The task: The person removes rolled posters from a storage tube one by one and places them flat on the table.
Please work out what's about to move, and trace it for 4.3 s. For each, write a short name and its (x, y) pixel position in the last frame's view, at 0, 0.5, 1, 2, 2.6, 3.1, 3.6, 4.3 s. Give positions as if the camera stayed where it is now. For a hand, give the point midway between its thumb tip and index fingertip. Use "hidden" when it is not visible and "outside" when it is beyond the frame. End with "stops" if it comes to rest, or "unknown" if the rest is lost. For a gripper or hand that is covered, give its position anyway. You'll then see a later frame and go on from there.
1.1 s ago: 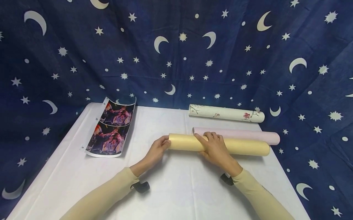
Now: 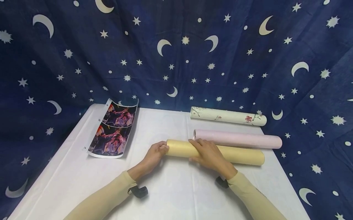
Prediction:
yellow tube: (215, 153) (216, 154) (215, 154) (215, 154) (219, 152) (223, 150) (226, 148) (231, 147)
team photo poster: hidden hidden (165, 151) (163, 150) (164, 147) (163, 144) (163, 142) (162, 140)
left hand: (170, 147) (173, 148) (171, 150) (165, 149) (163, 146) (159, 142) (154, 139) (147, 135)
right hand: (190, 150) (191, 152) (191, 154) (193, 153) (197, 151) (201, 149) (204, 147) (208, 145)

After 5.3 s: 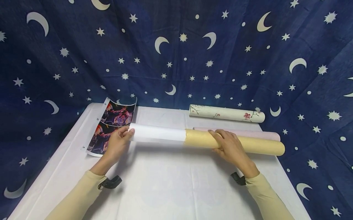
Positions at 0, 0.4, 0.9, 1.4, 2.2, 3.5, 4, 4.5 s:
yellow tube: (234, 143) (236, 143) (237, 144) (239, 146) (243, 153) (237, 134) stops
team photo poster: (158, 134) (157, 133) (153, 132) (151, 130) (148, 124) (149, 128) (152, 130) (162, 132)
left hand: (134, 129) (129, 128) (120, 125) (112, 125) (109, 123) (111, 126) (115, 128) (124, 127)
right hand: (212, 141) (213, 141) (215, 141) (219, 141) (222, 151) (219, 134) (218, 131) (213, 128)

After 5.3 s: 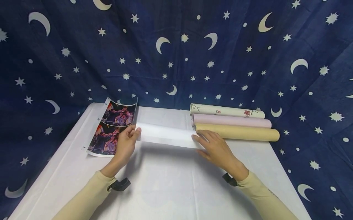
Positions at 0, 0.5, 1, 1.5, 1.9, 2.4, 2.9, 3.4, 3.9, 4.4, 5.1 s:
team photo poster: (169, 136) (169, 134) (171, 143) (175, 131) (172, 129) (174, 129) (176, 135) (177, 136) (176, 135) (173, 131) (164, 125)
left hand: (141, 128) (141, 129) (140, 125) (148, 127) (159, 130) (155, 131) (154, 133) (152, 133) (151, 133) (148, 130) (142, 124)
right hand: (196, 144) (200, 140) (203, 138) (202, 135) (197, 134) (201, 131) (198, 135) (201, 136) (201, 136) (198, 134) (187, 128)

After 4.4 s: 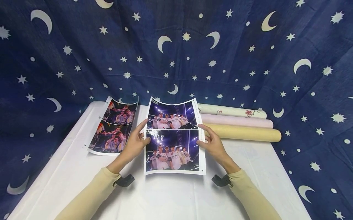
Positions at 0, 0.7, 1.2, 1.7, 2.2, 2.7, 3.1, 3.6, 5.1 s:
team photo poster: (174, 130) (164, 125) (160, 122) (159, 123) (159, 124) (159, 127) stops
left hand: (149, 129) (142, 123) (141, 119) (143, 118) (143, 119) (143, 117) (145, 118) (152, 118) (189, 102)
right hand: (199, 134) (188, 128) (183, 125) (180, 125) (180, 126) (181, 125) (186, 126) (197, 128) (216, 106)

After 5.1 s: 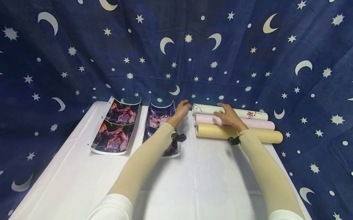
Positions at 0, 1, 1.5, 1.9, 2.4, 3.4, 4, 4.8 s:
white floral tube: (230, 112) (231, 112) (231, 111) (234, 108) (237, 105) (238, 112) (232, 128) (217, 143)
left hand: (190, 102) (198, 106) (199, 101) (206, 93) (209, 90) (197, 101) (185, 121) (172, 138)
right hand: (217, 107) (216, 111) (216, 109) (220, 104) (224, 101) (218, 110) (209, 127) (195, 142)

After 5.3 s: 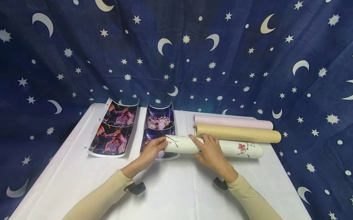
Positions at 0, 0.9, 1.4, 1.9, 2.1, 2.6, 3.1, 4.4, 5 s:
white floral tube: (213, 147) (212, 148) (212, 148) (213, 148) (213, 147) (215, 147) (217, 149) (224, 149) (227, 149)
rolled white-backed poster: hidden hidden (161, 142) (162, 142) (161, 141) (160, 140) (159, 139) (157, 137) (155, 136)
left hand: (171, 141) (168, 142) (167, 142) (165, 144) (163, 143) (159, 142) (155, 141) (142, 135) (136, 132)
right hand: (192, 146) (192, 146) (192, 146) (193, 147) (193, 146) (195, 146) (197, 147) (204, 146) (207, 146)

